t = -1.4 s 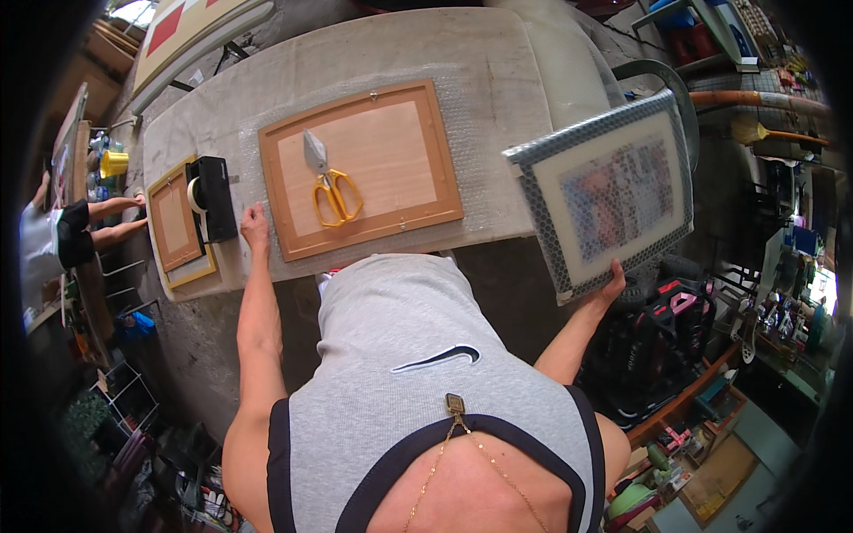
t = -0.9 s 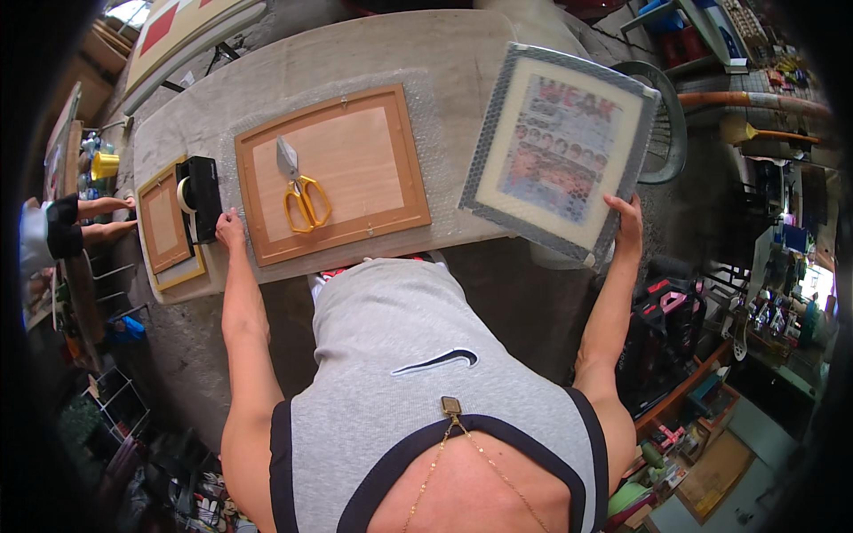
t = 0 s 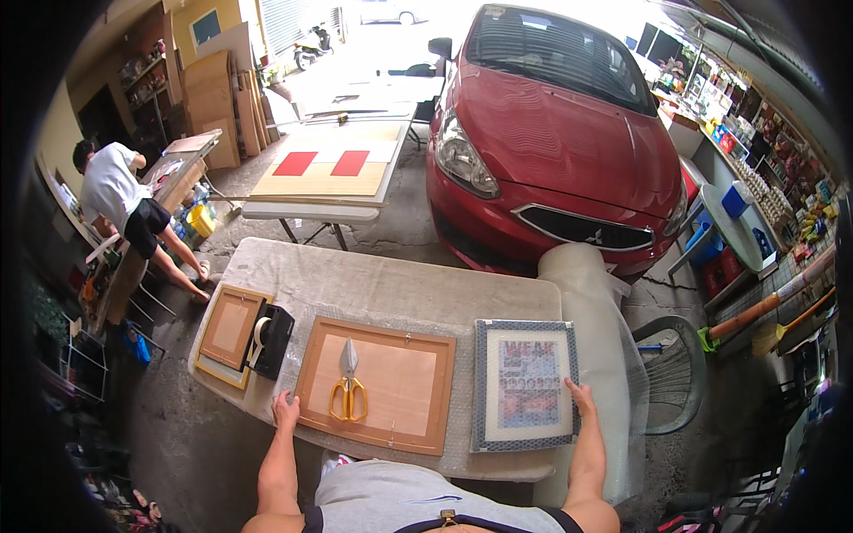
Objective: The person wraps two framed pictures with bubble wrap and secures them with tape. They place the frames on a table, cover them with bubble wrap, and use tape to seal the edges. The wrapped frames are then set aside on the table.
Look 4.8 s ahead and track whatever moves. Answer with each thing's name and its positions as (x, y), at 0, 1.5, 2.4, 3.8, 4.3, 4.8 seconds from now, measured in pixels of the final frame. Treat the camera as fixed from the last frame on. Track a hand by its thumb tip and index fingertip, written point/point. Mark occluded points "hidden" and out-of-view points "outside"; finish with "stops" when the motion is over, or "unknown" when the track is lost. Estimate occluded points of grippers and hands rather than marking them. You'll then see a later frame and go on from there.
large brown wooden picture frame: (376, 384) (367, 388) (367, 389) (372, 389) (359, 389) (360, 382)
left hand: (296, 397)/(287, 391) (313, 378)/(312, 360) (315, 380)/(313, 357) (302, 357)/(299, 358) (324, 318)/(322, 318) (398, 302)/(398, 299)
right hand: (565, 380)/(569, 385) (454, 419)/(465, 401) (457, 419)/(467, 400) (463, 395)/(470, 396) (424, 446)/(423, 449) (345, 456)/(345, 457)

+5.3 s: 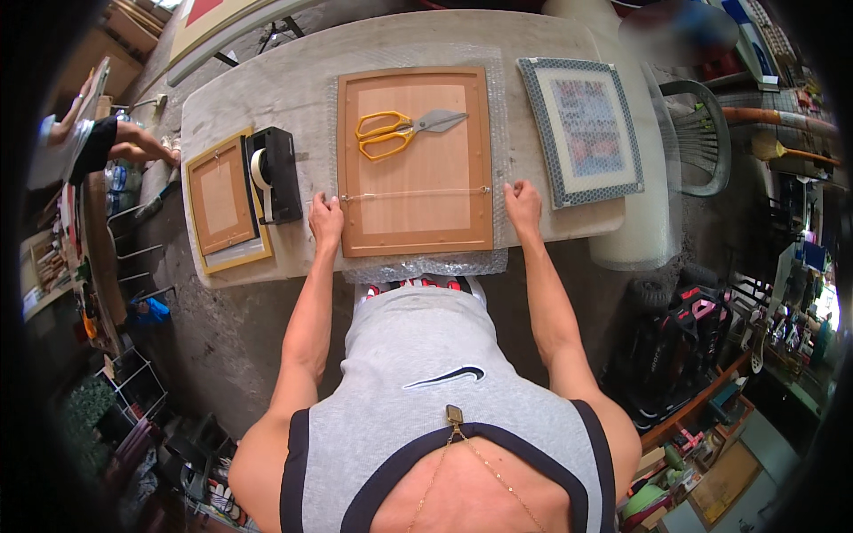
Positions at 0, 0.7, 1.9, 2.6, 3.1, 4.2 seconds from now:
left hand: (333, 196)/(321, 193) (338, 185)/(331, 177) (341, 175)/(331, 170) (352, 184)/(343, 180) (360, 194)/(349, 189) (356, 255)/(336, 243)
right hand: (505, 186)/(514, 186) (490, 174)/(496, 168) (503, 155)/(507, 149) (493, 165)/(495, 150) (499, 172)/(500, 158) (511, 212)/(521, 206)

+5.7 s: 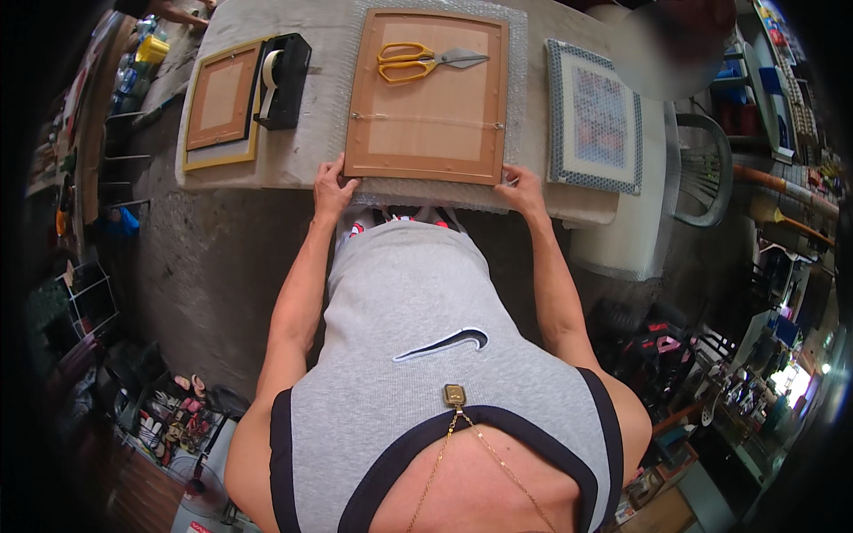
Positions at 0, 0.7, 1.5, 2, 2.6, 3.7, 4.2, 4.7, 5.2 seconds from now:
strip of tape: hidden hidden hidden hidden hidden hidden hidden (301, 124) (354, 155)
left hand: (354, 182)/(340, 155) (349, 190)/(348, 185) (353, 197)/(344, 188) (356, 188)/(364, 200) (359, 157)/(359, 172) (353, 156)/(349, 156) (358, 153)/(354, 155) (365, 157)/(361, 159) (353, 162)/(353, 155)
right hand: (498, 182)/(503, 161) (369, 183)/(357, 158) (352, 175)/(354, 166) (358, 174)/(355, 168) (362, 170)/(361, 163) (352, 156)/(353, 150) (282, 98)/(287, 103) (301, 133)/(309, 130) (368, 162)/(366, 157)

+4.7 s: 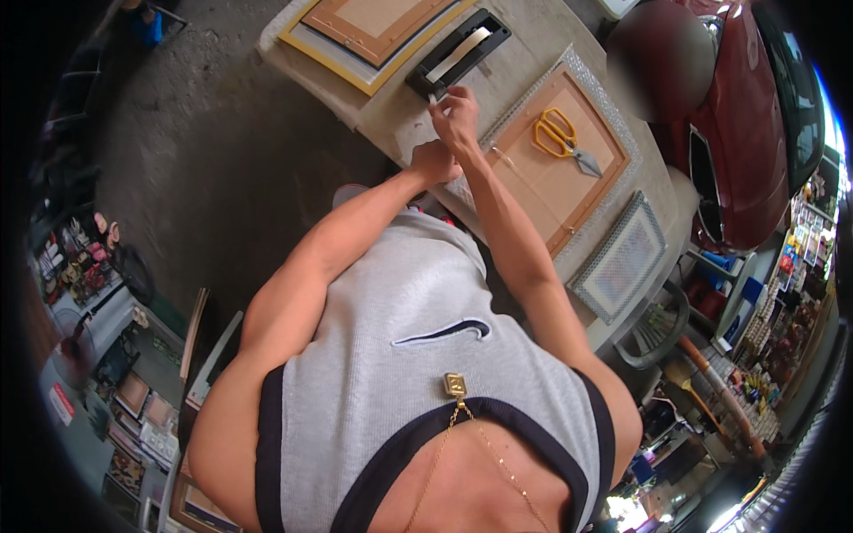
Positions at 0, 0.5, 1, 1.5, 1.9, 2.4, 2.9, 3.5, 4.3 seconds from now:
strip of tape: (433, 100) (456, 166) (446, 166) (447, 166) (450, 160) hidden hidden hidden hidden
left hand: (455, 168)/(448, 165) (445, 166)/(446, 157) (444, 165)/(445, 164) (444, 162)/(435, 160) (446, 159)/(440, 157) (445, 162)/(439, 161) (440, 160)/(432, 160) (439, 159)/(433, 161) (479, 174)/(477, 149)
right hand: (427, 108)/(435, 110) (464, 182)/(464, 175) (456, 175)/(457, 167) (455, 172)/(454, 154) (455, 171)/(453, 156) (519, 228)/(526, 209) (521, 238)/(534, 215) (520, 237)/(535, 214) (531, 229)/(545, 216)

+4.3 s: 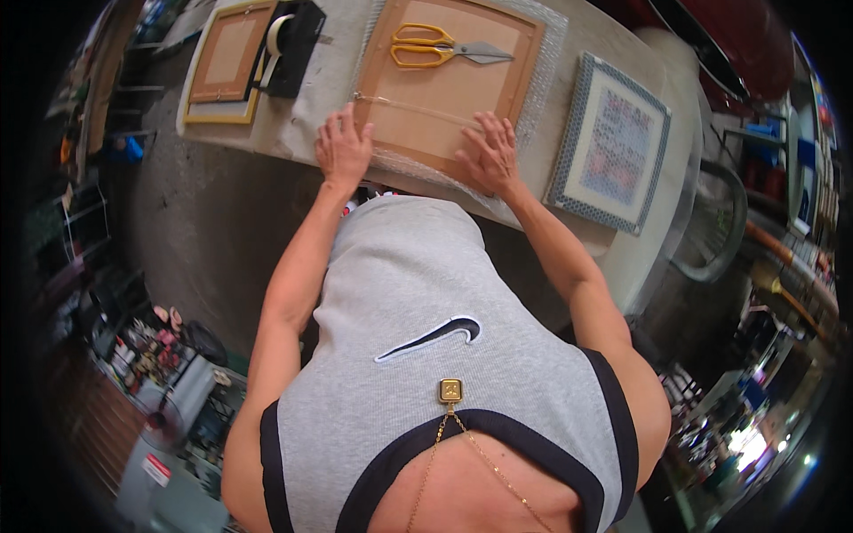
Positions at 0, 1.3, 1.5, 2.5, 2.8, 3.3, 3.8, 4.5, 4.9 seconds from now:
left hand: (370, 128)/(355, 108) (479, 199)/(504, 173) (480, 199)/(505, 171) (492, 190)/(485, 179) (488, 190)/(485, 177) (483, 192)/(488, 177) (482, 194)/(496, 179) (476, 194)/(490, 179) (484, 183)/(486, 178)
right hand: (463, 155)/(471, 133) (504, 177)/(506, 186) (501, 179)/(502, 186) (474, 203)/(477, 215) (472, 200)/(470, 208) (466, 196)/(479, 204) (465, 206)/(485, 202) (480, 208)/(485, 200) (492, 186)/(498, 177)

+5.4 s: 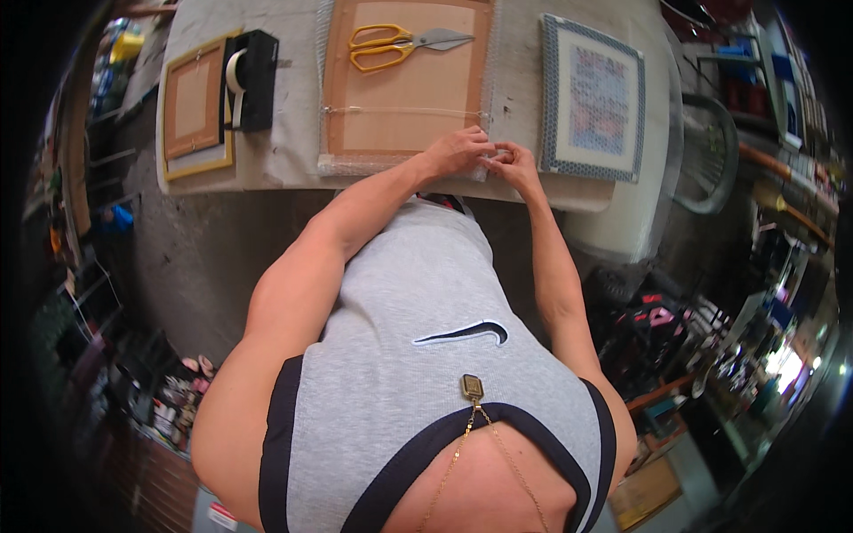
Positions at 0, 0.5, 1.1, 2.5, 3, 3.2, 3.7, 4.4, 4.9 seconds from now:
large brown wooden picture frame: (407, 77) (407, 77) (407, 77) (407, 77) (407, 77) (407, 77) (409, 74) (405, 103) (409, 98)
clear bubble wrap sheet: (407, 77) (409, 80) (408, 69) (403, 75) (407, 74) (408, 73) (413, 72) (408, 101) (411, 97)
strip of tape: hidden hidden (241, 133) (479, 167) (482, 164) (482, 163) (479, 163) (456, 207) (449, 208)
left hand: (484, 161)/(486, 157) (489, 159)/(487, 154) (482, 153)/(475, 151) (479, 156)/(480, 155) (480, 160)/(482, 154) (477, 162)/(483, 154) (473, 156)/(464, 110) (448, 202)/(452, 157) (450, 200)/(455, 157)
right hand: (488, 164)/(490, 151) (321, 96)/(327, 93) (236, 119)/(248, 118) (480, 164)/(480, 166) (486, 162)/(484, 163) (486, 160)/(484, 162) (483, 158)/(479, 159) (460, 206)/(454, 208) (451, 199)/(444, 193)

